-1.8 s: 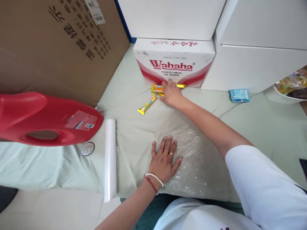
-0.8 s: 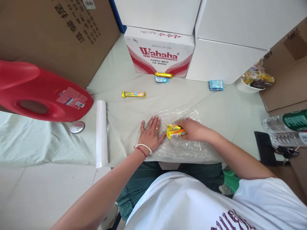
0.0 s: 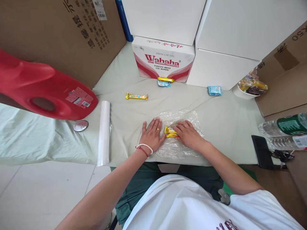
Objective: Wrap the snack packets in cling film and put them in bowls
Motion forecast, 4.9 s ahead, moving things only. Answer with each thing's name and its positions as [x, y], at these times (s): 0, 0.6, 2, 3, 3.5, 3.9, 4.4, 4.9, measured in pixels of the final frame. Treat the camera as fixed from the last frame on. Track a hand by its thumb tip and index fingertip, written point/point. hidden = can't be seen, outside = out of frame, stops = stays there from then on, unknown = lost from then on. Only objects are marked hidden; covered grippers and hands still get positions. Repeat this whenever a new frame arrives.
bunch of yellow snack bars: [171, 132] [177, 135] [184, 134] [175, 132] [181, 131] [184, 133] [183, 132] [176, 128]
cling film sheet: [178, 134] [178, 134] [179, 128] [179, 133] [188, 133] [189, 134] [189, 135] [177, 128]
left hand: [165, 134]/[162, 120] [162, 132]/[160, 120] [180, 147]/[187, 137] unknown
right hand: [177, 137]/[171, 129] [181, 139]/[175, 127] [179, 120]/[177, 109] [177, 138]/[171, 137] [178, 139]/[174, 140] [198, 134]/[198, 128] [198, 135]/[197, 134] [180, 125]/[179, 127]

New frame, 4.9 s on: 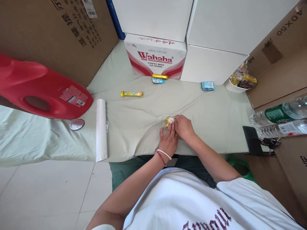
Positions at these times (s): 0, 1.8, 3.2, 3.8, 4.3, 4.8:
bunch of yellow snack bars: [171, 122] hidden [196, 86] stops
cling film sheet: [172, 122] hidden [196, 86] stops
cling film roll: [101, 130] [101, 135] [149, 135] [151, 144] [153, 144] [155, 150]
cling film sheet: hidden hidden hidden [162, 140] [168, 137] [172, 144]
left hand: [175, 136]/[179, 126] [107, 162]/[107, 161] [149, 150]/[152, 146] [155, 138]/[153, 141] [157, 142]/[157, 139] [160, 149]/[162, 142]

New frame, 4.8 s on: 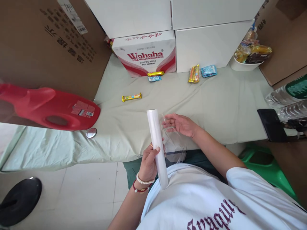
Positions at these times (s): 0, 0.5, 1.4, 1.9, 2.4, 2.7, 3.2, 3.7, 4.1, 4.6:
left hand: [160, 147]/[163, 139] [163, 144]/[165, 140] [161, 145]/[164, 141] [163, 144]/[166, 142] [165, 144]/[166, 144] [165, 144]/[166, 144] [165, 144]/[165, 143] [169, 147]/[162, 144] [167, 146]/[160, 143] [170, 147]/[163, 145]
right hand: [171, 114]/[165, 118] [171, 117]/[172, 117] [178, 116]/[178, 118] [177, 118]/[169, 119] [173, 121]/[175, 121] [175, 122]/[177, 119] [181, 119]/[181, 119] [170, 121]/[174, 119] [173, 115]/[175, 117] [178, 118]/[180, 119]

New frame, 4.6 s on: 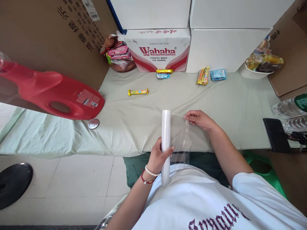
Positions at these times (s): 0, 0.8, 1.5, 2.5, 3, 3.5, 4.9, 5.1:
cling film roll: [166, 148] [165, 148] [154, 133] [160, 135] [145, 121] [143, 119] [137, 121] [137, 121]
cling film sheet: [181, 138] [183, 138] [171, 128] [177, 125] [173, 118] [174, 119] [177, 121] [179, 119]
left hand: [175, 146]/[168, 144] [175, 146]/[167, 144] [162, 132]/[157, 125] [164, 129]/[159, 128] [154, 119]/[145, 116] [150, 116]/[142, 113] [168, 124]/[165, 114] [165, 124]/[161, 114]
right hand: [185, 118]/[186, 119] [187, 114]/[188, 115] [175, 122]/[177, 127] [194, 103]/[189, 90] [195, 95]/[197, 84] [195, 101]/[196, 98] [194, 105]/[200, 101] [198, 108]/[203, 104]

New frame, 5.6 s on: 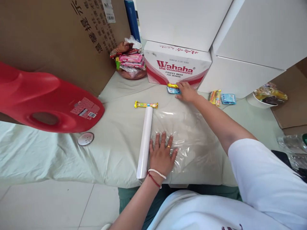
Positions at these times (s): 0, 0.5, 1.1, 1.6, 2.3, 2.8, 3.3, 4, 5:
yellow snack bar: [146, 105] [146, 105] [146, 105] [146, 105] [148, 96] [177, 107] stops
yellow bar and blue snack packet: [173, 88] [170, 89] [172, 91] [166, 81] [147, 94] [195, 94] [182, 143] [181, 146] [189, 149]
left hand: [175, 149]/[172, 137] [175, 150]/[172, 137] [175, 150]/[172, 138] [174, 150]/[172, 138] [174, 149]/[171, 138] [174, 148]/[171, 137] [174, 148]/[170, 135] [173, 149]/[170, 138] [149, 147]/[140, 139]
right hand: [177, 96]/[177, 84] [172, 95]/[170, 87] [176, 96]/[177, 91] [166, 88]/[166, 83] [154, 102]/[150, 96] [192, 102]/[192, 99] [179, 141]/[179, 133] [175, 141]/[173, 129] [182, 112]/[187, 109]

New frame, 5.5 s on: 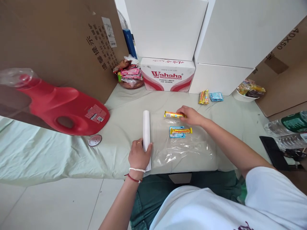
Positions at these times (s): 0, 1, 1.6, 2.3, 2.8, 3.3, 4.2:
cling film roll: [147, 139] [146, 138] [142, 138] [136, 137] [134, 139] [98, 153] [109, 138]
cling film sheet: [183, 142] [183, 142] [183, 142] [174, 141] [174, 141] [180, 138] [180, 138]
yellow snack bar: [175, 115] [173, 125] [167, 128] stops
left hand: [149, 143]/[143, 140] [149, 142]/[143, 140] [143, 139]/[139, 140] [140, 137]/[134, 139] [138, 138]/[132, 141] [111, 149]/[105, 153] [116, 137]/[107, 136]
right hand: [180, 118]/[176, 115] [179, 132]/[175, 124] [168, 136]/[168, 125] [170, 131]/[169, 124] stops

